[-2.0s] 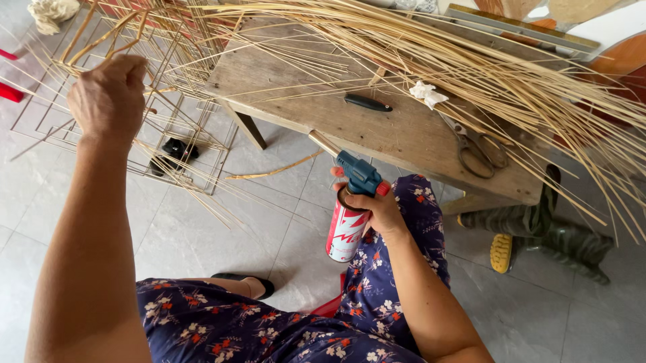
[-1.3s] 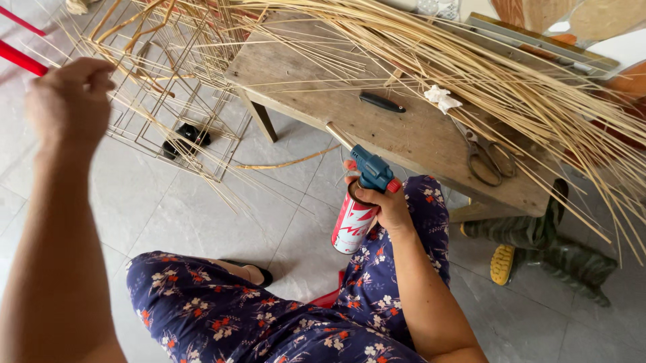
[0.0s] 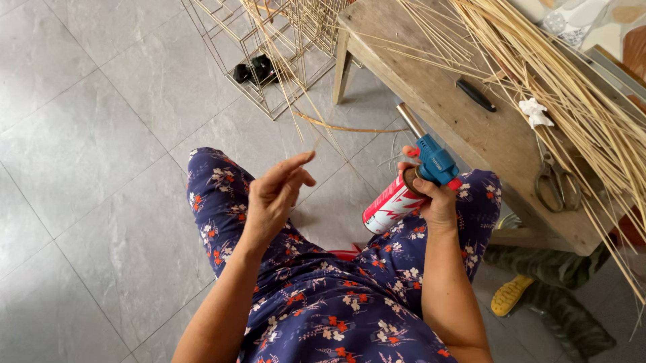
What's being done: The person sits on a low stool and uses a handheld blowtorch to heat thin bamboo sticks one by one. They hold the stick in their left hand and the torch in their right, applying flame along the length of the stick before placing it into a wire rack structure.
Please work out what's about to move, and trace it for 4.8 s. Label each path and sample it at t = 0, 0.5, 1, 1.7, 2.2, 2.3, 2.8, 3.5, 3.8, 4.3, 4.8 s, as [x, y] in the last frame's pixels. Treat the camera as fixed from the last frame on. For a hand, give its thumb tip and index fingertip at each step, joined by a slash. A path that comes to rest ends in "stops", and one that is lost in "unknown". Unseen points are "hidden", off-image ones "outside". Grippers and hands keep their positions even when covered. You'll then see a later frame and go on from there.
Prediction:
blue blowtorch on red and white gas canister: [412, 182] [401, 195] [382, 200] [378, 178] [373, 170] [372, 163] [373, 161] [385, 186] [386, 191] [379, 197] [374, 192]
thin bamboo stick: hidden [317, 151] [312, 145] [304, 151] [304, 151] [302, 152] [302, 153] [267, 166] [273, 175] [294, 162] [292, 160]
left hand: [301, 177]/[309, 156] [307, 169]/[313, 149] [305, 159]/[304, 155] [296, 169]/[296, 166] [296, 168]/[296, 165] [296, 168]/[295, 165] [296, 170]/[295, 165] [259, 178]/[260, 177] [270, 189]/[277, 179] [269, 195]/[272, 180] [265, 197]/[267, 183]
right hand: [415, 181]/[417, 150] [405, 202]/[395, 165] [383, 210]/[369, 178] [374, 178]/[365, 144] [367, 165]/[359, 134] [366, 158]/[358, 130] [368, 153]/[364, 121] [385, 190]/[376, 156] [386, 196]/[378, 161] [381, 210]/[362, 179] [374, 198]/[359, 167]

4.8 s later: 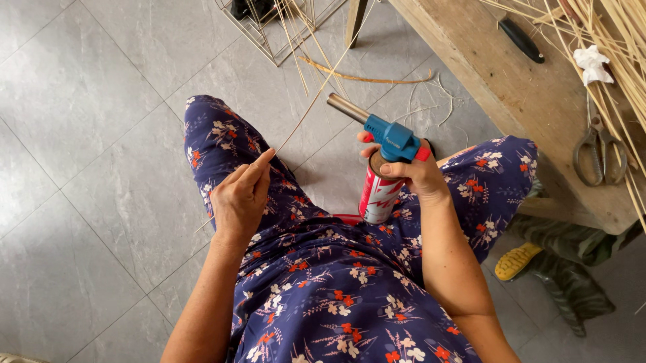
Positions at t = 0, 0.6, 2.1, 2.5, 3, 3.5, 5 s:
blue blowtorch on red and white gas canister: [387, 162] [392, 140] [388, 140] [400, 133] [379, 170] [386, 160] [361, 122]
thin bamboo stick: [298, 125] [295, 126] [335, 142] [326, 125] [303, 116] [300, 116] [291, 220]
left hand: [268, 165]/[270, 150] [264, 172]/[266, 156] [310, 173]/[318, 160] [276, 175]/[287, 168] [273, 156]/[278, 147] [273, 153]/[275, 145] [240, 273]/[251, 268]
right hand: [387, 169]/[371, 135] [394, 136]/[391, 104] [389, 144]/[384, 101] [400, 136]/[401, 89] [381, 184]/[361, 150] [383, 167]/[370, 135] [363, 126]/[375, 57]

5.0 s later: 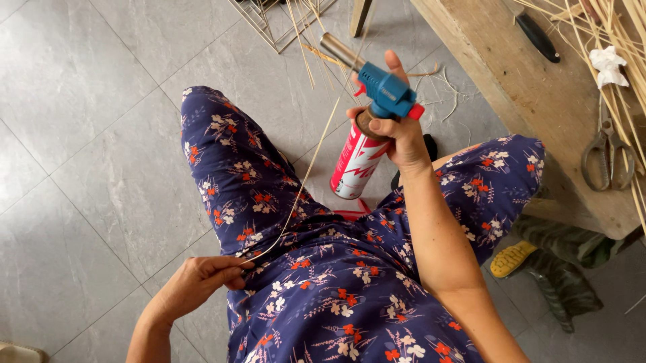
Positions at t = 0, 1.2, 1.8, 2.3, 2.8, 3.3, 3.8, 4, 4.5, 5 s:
blue blowtorch on red and white gas canister: [370, 122] [365, 141] [375, 151] [390, 174] [389, 172] [370, 183] [371, 182] [373, 176] [396, 159] [415, 139]
thin bamboo stick: [291, 217] [285, 162] [357, 182] [289, 118] [290, 130] [286, 133] [285, 134] [285, 133] [278, 146] [274, 151]
left hand: [237, 269]/[248, 264] [284, 156]/[298, 153] [305, 212]/[316, 192] [271, 137]/[278, 126] [272, 147]/[277, 137] [274, 145]/[278, 140] [275, 144]/[277, 142] [274, 144]/[277, 139] [264, 159]/[267, 153] [252, 174]/[254, 167]
right hand: [374, 126]/[389, 54] [362, 145]/[358, 93] [369, 160]/[370, 111] [388, 189]/[383, 136] [385, 184]/[384, 128] [368, 204]/[355, 153] [370, 203]/[355, 152] [374, 194]/[361, 143] [394, 170]/[391, 119] [410, 144]/[421, 95]

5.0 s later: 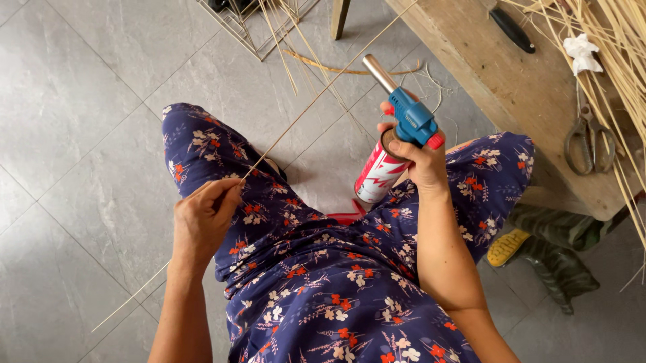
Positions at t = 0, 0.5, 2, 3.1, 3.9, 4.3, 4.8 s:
blue blowtorch on red and white gas canister: [398, 139] [407, 134] [358, 181] [392, 148] [361, 142] [380, 142] [372, 169]
thin bamboo stick: [257, 162] [255, 166] [239, 171] [253, 182] [301, 176] [297, 142] [281, 136]
left hand: [237, 188]/[238, 180] [224, 203]/[225, 192] [225, 189]/[227, 182] [193, 244]/[195, 232] [249, 196]/[258, 191] [294, 152]/[304, 151] [273, 152]/[280, 146]
right hand: [393, 144]/[400, 95] [407, 134]/[414, 95] [358, 200]/[340, 152] [391, 152]/[392, 114] [366, 154]/[343, 107] [383, 151]/[370, 106] [371, 185]/[354, 148]

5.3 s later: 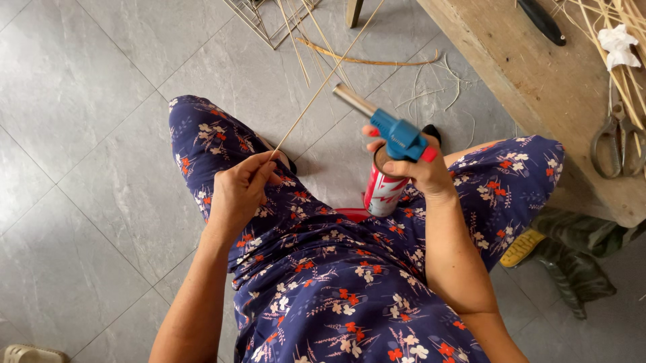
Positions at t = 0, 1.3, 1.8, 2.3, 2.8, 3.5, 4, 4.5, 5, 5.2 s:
blue blowtorch on red and white gas canister: [391, 155] [385, 144] [378, 150] [377, 147] [377, 140] [377, 135] [369, 140] [368, 150] [394, 164] [392, 162]
thin bamboo stick: [282, 142] [274, 149] [271, 159] [263, 170] [252, 186] [262, 214] [275, 211] [304, 162] [286, 141] [287, 141]
left hand: [272, 164]/[276, 152] [265, 171]/[274, 163] [267, 169]/[280, 167] [260, 180]/[270, 175] [244, 199]/[255, 192] [232, 237]/[245, 227] [229, 251]/[239, 241] [289, 181]/[301, 176] [277, 160]/[285, 148] [276, 161]/[284, 149]
right hand: [389, 167]/[378, 132] [384, 152]/[375, 121] [376, 160]/[360, 127] [374, 156]/[361, 123] [375, 151]/[365, 119] [380, 138]/[369, 99] [368, 142]/[359, 111] [371, 160]/[358, 122] [389, 179]/[375, 146] [387, 176]/[375, 143]

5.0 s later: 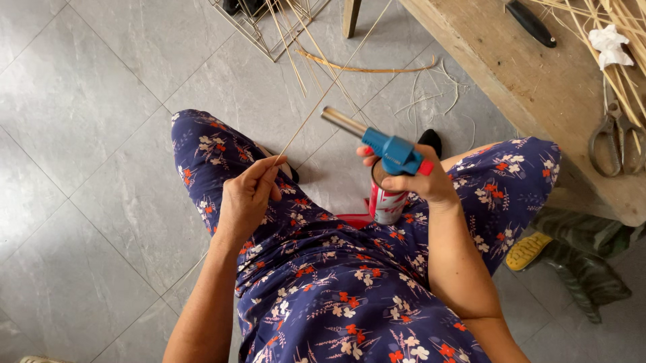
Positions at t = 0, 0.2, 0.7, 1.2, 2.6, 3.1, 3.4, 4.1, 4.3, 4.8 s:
blue blowtorch on red and white gas canister: [390, 167] [387, 165] [398, 159] [416, 136] [411, 140] [398, 162] [399, 162] [405, 152] [399, 165] [410, 147]
thin bamboo stick: [284, 150] [284, 149] [282, 156] [280, 160] [273, 161] [284, 159] [292, 151] [290, 152] [285, 156] [296, 131]
left hand: [275, 169]/[283, 157] [275, 169]/[282, 157] [269, 178]/[278, 166] [263, 185]/[271, 173] [263, 184]/[267, 174] [279, 172]/[287, 171] [283, 167]/[291, 154] [275, 174]/[282, 162] [271, 176]/[278, 164] [260, 180]/[268, 167]
right hand: [386, 182]/[370, 151] [383, 179]/[370, 147] [395, 172]/[386, 141] [415, 139]/[416, 102] [405, 139]/[407, 125] [398, 173]/[387, 131] [397, 167]/[393, 132] [406, 155]/[406, 124] [398, 172]/[393, 139] [411, 153]/[409, 124]

